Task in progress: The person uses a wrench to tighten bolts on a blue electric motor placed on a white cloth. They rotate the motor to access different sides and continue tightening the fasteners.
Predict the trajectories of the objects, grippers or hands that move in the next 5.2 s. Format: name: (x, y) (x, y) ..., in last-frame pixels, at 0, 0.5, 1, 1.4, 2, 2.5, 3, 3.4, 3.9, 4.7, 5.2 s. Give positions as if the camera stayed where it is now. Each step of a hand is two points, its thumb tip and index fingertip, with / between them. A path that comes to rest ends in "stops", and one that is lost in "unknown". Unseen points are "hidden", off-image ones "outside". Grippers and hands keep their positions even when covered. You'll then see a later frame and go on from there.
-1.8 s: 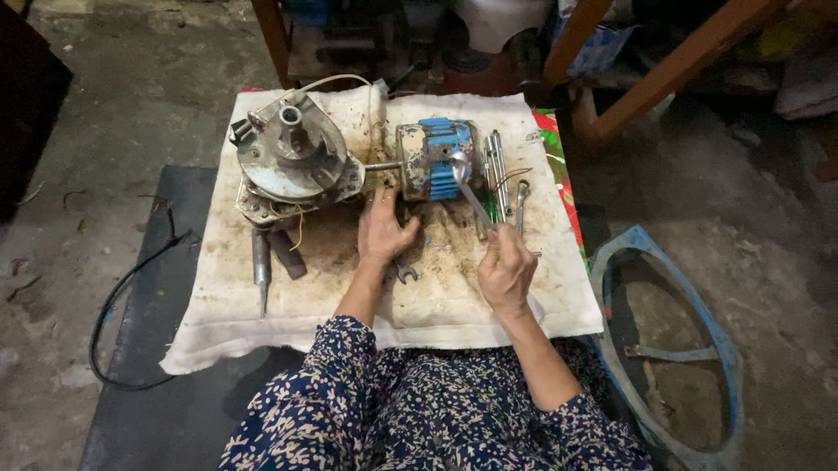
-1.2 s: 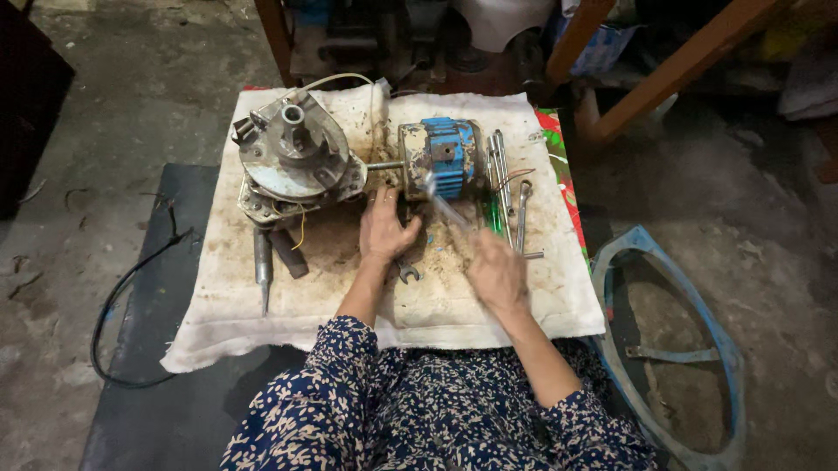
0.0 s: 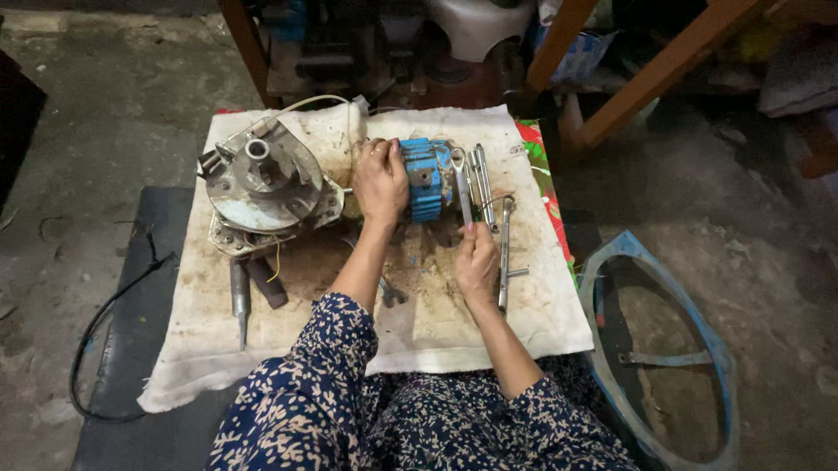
blue electric motor: (422, 179) (420, 196) (420, 199) (418, 197) (418, 198) (418, 200) (421, 196) (422, 201) stops
long offset ring wrench: (465, 196) (471, 217) (484, 207) (482, 206) (455, 233) (502, 182) (490, 196) (503, 179) (484, 188) (499, 161) (462, 189)
left hand: (394, 145)/(394, 143) (392, 175)/(395, 160) (392, 176)/(395, 163) (392, 177)/(394, 162) (392, 176)/(394, 161) (392, 178)/(395, 163) (438, 170)/(389, 160) (447, 202)/(398, 178) (444, 216)/(394, 181) (443, 216)/(385, 171) (442, 216)/(386, 170)
right hand: (470, 224)/(464, 234) (486, 245)/(483, 248) (495, 250)/(490, 251) (490, 250)/(487, 256) (482, 258)/(479, 259) (515, 205)/(517, 207) (501, 214)/(501, 212) (513, 206)/(514, 205) (511, 202)/(508, 199) (526, 188)/(525, 185) (501, 206)/(483, 192)

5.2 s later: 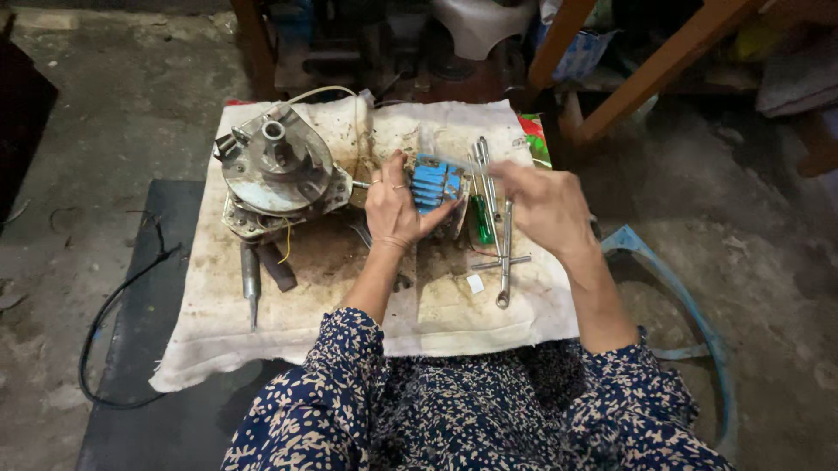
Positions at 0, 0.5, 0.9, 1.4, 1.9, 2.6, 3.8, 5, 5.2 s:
long offset ring wrench: (474, 169) (481, 186) (481, 188) (464, 184) (479, 152) (476, 158) (492, 210) stops
left hand: (452, 198)/(398, 151) (453, 198)/(397, 150) (454, 199)/(398, 153) (453, 196)/(398, 150) (452, 198)/(397, 150) (452, 196)/(396, 147) (449, 156)/(420, 132) (455, 162)/(415, 144) (478, 190)/(411, 141)
right hand: (512, 186)/(495, 171) (517, 193)/(492, 176) (517, 193)/(489, 173) (502, 197)/(473, 173) (519, 185)/(491, 161) (511, 181)/(487, 160) (426, 224)/(469, 185) (424, 228)/(467, 195) (425, 226)/(467, 192)

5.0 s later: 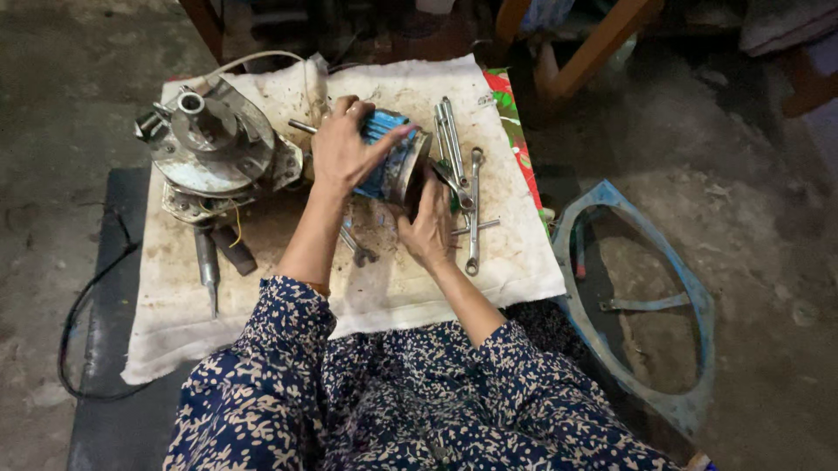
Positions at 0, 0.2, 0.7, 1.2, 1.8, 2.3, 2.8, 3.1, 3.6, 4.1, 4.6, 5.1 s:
blue electric motor: (385, 157) (392, 150) (389, 151) (397, 148) (394, 147) (400, 143) (388, 153) (387, 152) (374, 155) stops
left hand: (411, 132)/(369, 116) (439, 161)/(365, 113) (416, 168)/(371, 102) (420, 165)/(374, 101) (420, 164)/(374, 101) (423, 153)/(386, 100) (404, 170)/(391, 105) (405, 176)/(388, 106) (400, 220)/(312, 143) (398, 216)/(306, 145) (381, 206)/(308, 148) (373, 204)/(311, 147)
right hand: (389, 205)/(431, 166) (388, 203)/(430, 163) (389, 209)/(426, 165) (402, 219)/(425, 193) (450, 205)/(454, 195) (484, 194)/(497, 191) (447, 212)/(465, 196) (448, 211)/(465, 194) (447, 209)/(467, 194) (442, 204)/(482, 167) (356, 214)/(420, 146) (363, 210)/(418, 149)

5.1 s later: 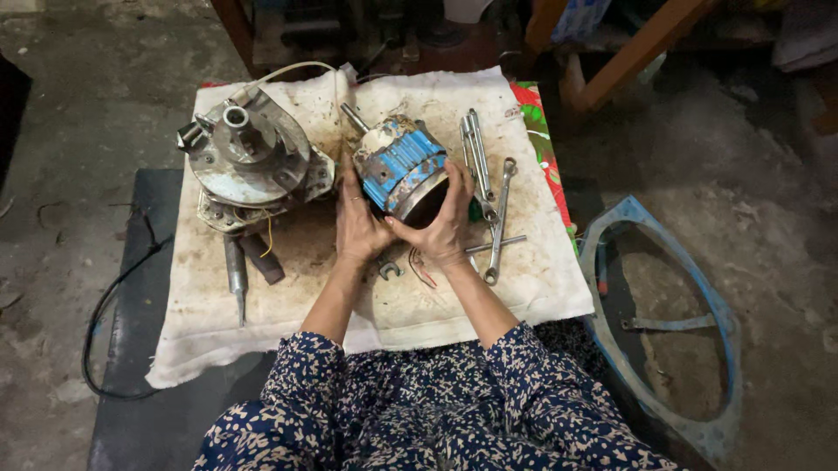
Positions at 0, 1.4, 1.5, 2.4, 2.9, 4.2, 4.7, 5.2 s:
left hand: (398, 212)/(341, 155) (411, 221)/(340, 155) (413, 227)/(340, 157) (416, 234)/(351, 155) (403, 210)/(353, 154) (392, 194)/(356, 151) stops
right hand: (389, 218)/(447, 161) (385, 221)/(459, 158) (385, 219)/(461, 159) (416, 221)/(458, 163) (393, 225)/(458, 160) (391, 220)/(467, 161) (393, 217)/(462, 158) (393, 213)/(466, 158)

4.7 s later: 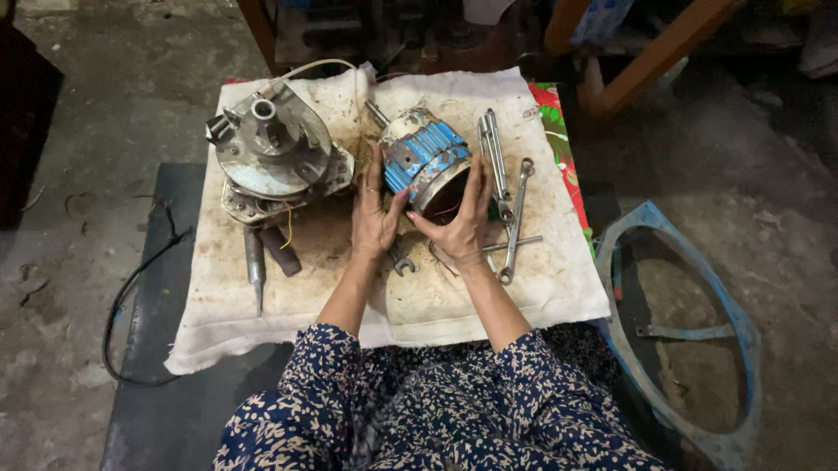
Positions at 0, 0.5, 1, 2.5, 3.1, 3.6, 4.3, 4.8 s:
left hand: (409, 191)/(374, 148) (412, 191)/(376, 148) (412, 190)/(376, 146) (410, 190)/(375, 150) (447, 209)/(376, 120) (414, 209)/(400, 108) (412, 213)/(403, 111) (428, 188)/(405, 114)
right hand: (411, 213)/(483, 156) (411, 210)/(486, 157) (411, 209)/(487, 157) (404, 219)/(486, 160) (416, 217)/(485, 158) (432, 213)/(479, 167) (416, 147)/(427, 111) (425, 135)/(429, 104)

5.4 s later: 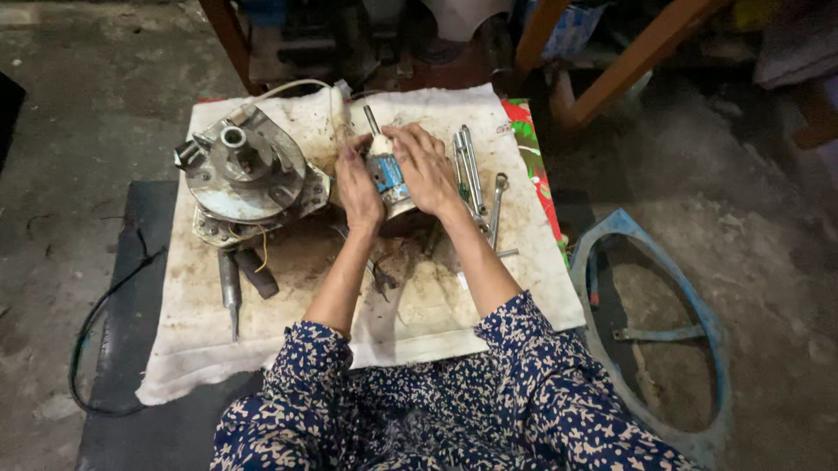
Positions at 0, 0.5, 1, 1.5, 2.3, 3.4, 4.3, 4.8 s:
blue metal ring frame: (653, 335) (653, 335) (653, 335) (653, 335) (653, 335) (741, 279) (518, 106) (468, 100)
left hand: (351, 151)/(366, 141) (382, 147)/(373, 135) (381, 148)/(368, 139) (377, 150)/(369, 142) (418, 134)/(390, 129) (409, 141)/(387, 128) (407, 139)/(389, 134) (474, 15)/(465, 1)
right hand: (394, 146)/(388, 129) (394, 144)/(396, 121) (390, 146)/(393, 121) (397, 136)/(392, 124) (436, 184)/(434, 170) (799, 257)/(777, 256) (533, 113)/(527, 125) (483, 90)/(481, 126)

